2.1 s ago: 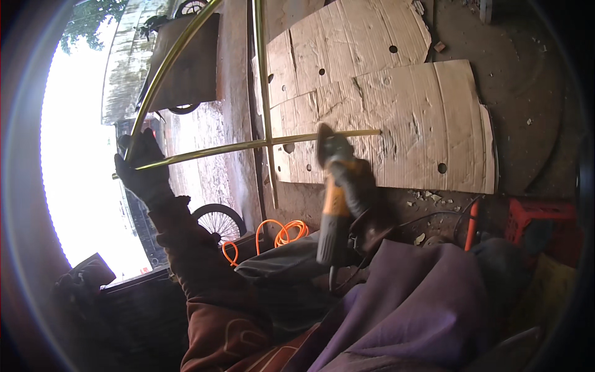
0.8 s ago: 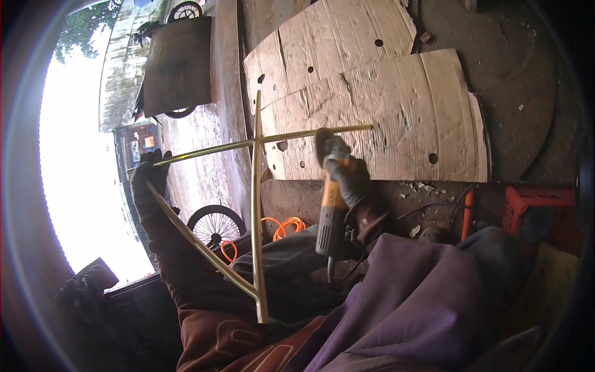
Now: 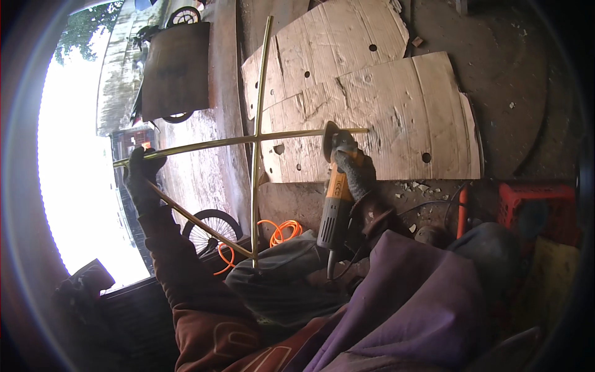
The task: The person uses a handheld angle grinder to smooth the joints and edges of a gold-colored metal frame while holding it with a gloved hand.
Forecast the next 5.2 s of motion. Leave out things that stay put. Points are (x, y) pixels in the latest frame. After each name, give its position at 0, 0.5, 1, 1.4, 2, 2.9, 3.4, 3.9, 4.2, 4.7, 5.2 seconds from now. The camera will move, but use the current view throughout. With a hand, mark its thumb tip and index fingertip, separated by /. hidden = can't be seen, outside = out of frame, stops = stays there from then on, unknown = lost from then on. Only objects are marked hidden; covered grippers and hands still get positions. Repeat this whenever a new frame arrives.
gold metal tube frame: (258, 138) (256, 144) (257, 147) (266, 146) (230, 136) (395, 177) (383, 203) (328, 217) (317, 221) (322, 212) (313, 210)
orange and grey angle grinder: (337, 186) (321, 195) (317, 202) (384, 168) (503, 318) (525, 291) (523, 295) hidden outside (332, 365) (331, 347)
left hand: (138, 152)/(145, 149) (147, 160)/(150, 156) (143, 163)/(145, 150) (166, 156)/(178, 143) (171, 164)/(178, 176) (274, 138)/(289, 135) (294, 146)/(323, 155) (266, 185)/(326, 182) (262, 193)/(317, 191) (271, 183)/(319, 183) (263, 183)/(309, 177)
right hand: (336, 155)/(335, 157) (315, 164)/(317, 169) (312, 171)/(314, 173) (387, 123)/(378, 116) unknown

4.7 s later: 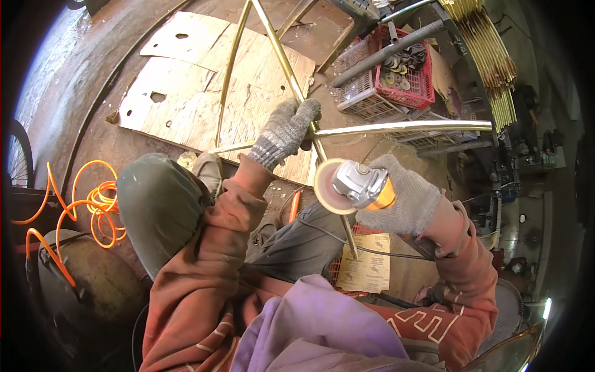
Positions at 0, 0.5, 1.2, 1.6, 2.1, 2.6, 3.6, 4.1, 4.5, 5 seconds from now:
gold metal tube frame: (314, 134) (311, 130) (308, 130) (294, 121) (278, 123) (273, 128) (268, 107) (276, 46) (273, 64) (258, 73)
orange and grey angle grinder: (377, 193) (373, 181) (368, 183) (375, 194) (347, 203) (340, 200) (337, 190) (327, 189) (320, 191) (327, 191)
left hand: (316, 101)/(312, 121) (313, 98)/(309, 114) (307, 101)/(304, 114) (300, 87)/(296, 103) (291, 89)/(287, 103) (284, 86)/(281, 110) (298, 73)/(296, 89) (292, 38)/(284, 56) (288, 52)/(275, 69) outside
right hand: (366, 216)/(374, 172) (357, 204)/(373, 163) (351, 203)/(365, 165) (361, 214)/(367, 178) (337, 225)/(342, 188) (331, 226)/(333, 182) (357, 169)/(335, 169) (349, 166)/(333, 161) (339, 169)/(326, 163) (342, 164)/(324, 163)

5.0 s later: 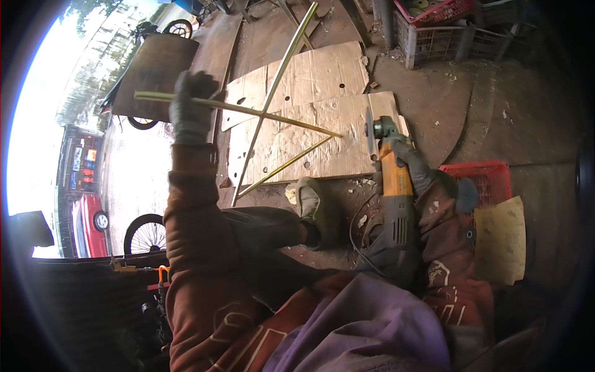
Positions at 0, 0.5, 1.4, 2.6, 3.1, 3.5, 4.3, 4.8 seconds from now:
gold metal tube frame: (263, 114) (247, 145) (234, 155) (244, 144) (241, 145) (242, 136) (241, 143) (238, 146)
orange and grey angle grinder: (395, 179) (310, 187) (314, 179) (323, 176) (316, 178) (323, 176) (309, 185) (319, 183)
left hand: (186, 73)/(200, 75) (121, 149)/(131, 156) (122, 150)/(127, 163) (128, 143)/(133, 152) (148, 135)/(147, 148) (136, 118)/(136, 126) (118, 133)/(138, 145) (118, 140)/(136, 152)
right hand: (395, 142)/(383, 148) (304, 161)/(304, 163) (310, 154)/(310, 160) (321, 150)/(318, 154) (313, 153)/(310, 159) (323, 149)/(317, 157) (307, 160)/(306, 165) (316, 154)/(315, 158)

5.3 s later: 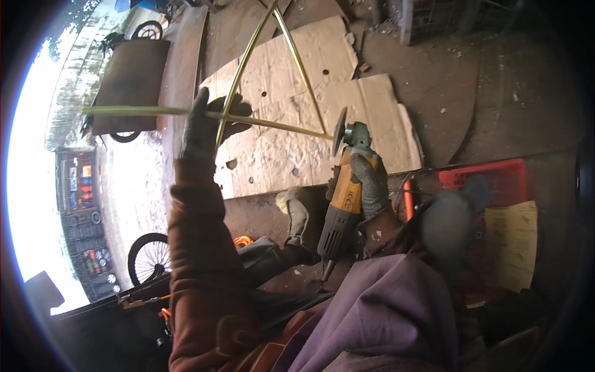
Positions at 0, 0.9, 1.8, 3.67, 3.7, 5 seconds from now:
gold metal tube frame: (224, 116) (226, 116) (162, 133) (277, 138) (275, 137) (206, 89)
orange and grey angle grinder: (346, 191) (418, 170) (419, 167) (412, 180) (412, 180) (398, 174)
left hand: (208, 88)/(241, 97) (176, 99)/(205, 109) (112, 136)/(128, 131) (198, 181)/(204, 167) (193, 182)/(199, 170) (78, 112)/(92, 82)
right hand: (353, 156)/(350, 151) (454, 147)/(437, 132) (455, 141)/(428, 130) (448, 152)/(419, 130) (447, 153)/(419, 130) (411, 151)/(425, 129)

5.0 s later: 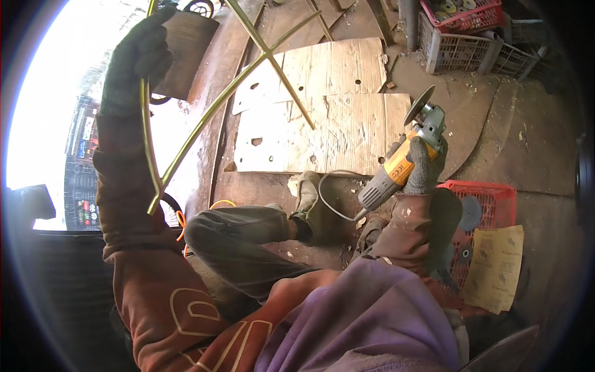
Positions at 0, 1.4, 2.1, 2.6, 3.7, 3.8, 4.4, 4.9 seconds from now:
gold metal tube frame: (268, 53) (280, 86) (297, 88) (299, 85) (290, 107) (302, 109) (295, 108) (288, 107)
orange and grey angle grinder: (401, 161) (299, 195) (288, 159) (299, 162) (266, 196) (294, 181) (272, 194) (269, 197)
left hand: (158, 28)/(176, 13) (139, 91)/(187, 83) (149, 97)/(174, 115) (153, 91)/(176, 102) (184, 113)/(192, 110) (203, 112)/(208, 111) (190, 98)/(199, 100) (196, 93)/(193, 101)
right hand: (414, 140)/(428, 130) (285, 173)/(292, 152) (286, 131)/(289, 130) (291, 139)/(296, 131) (257, 176)/(264, 155) (287, 161)/(290, 153) (269, 174)/(270, 154) (262, 177)/(268, 162)

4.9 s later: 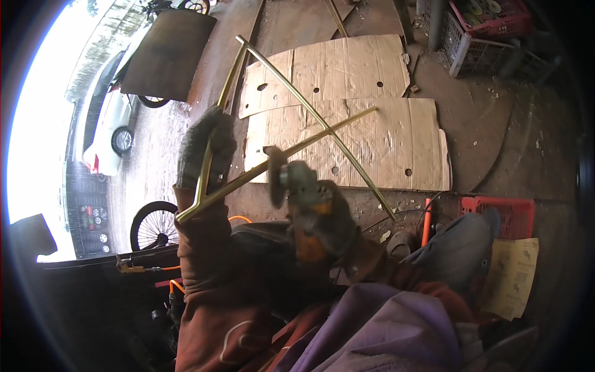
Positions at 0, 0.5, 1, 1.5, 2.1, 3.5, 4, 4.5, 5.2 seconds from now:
gold metal tube frame: (329, 130) (332, 130) (321, 140) (329, 142) (323, 140) (315, 138) (317, 138) (312, 149) (321, 144)
orange and grey angle grinder: (310, 232) (319, 224) (313, 243) (323, 235) (325, 222) (324, 224) (327, 220) (330, 236) (347, 231)
left hand: (218, 112)/(216, 122) (212, 114)/(221, 121) (236, 104)/(248, 94) (246, 103)/(255, 105) (230, 110)/(235, 122) (234, 114)/(241, 101) (229, 116)/(241, 107) (263, 125)/(267, 98) (277, 127)/(278, 99)
right hand: (302, 212)/(307, 192) (312, 195)/(311, 193) (305, 216)/(306, 200) (316, 209)/(318, 197) (315, 202)/(316, 190) (311, 199)/(318, 190) (317, 193)/(320, 195) (316, 209)/(320, 198) (330, 211)/(338, 187)

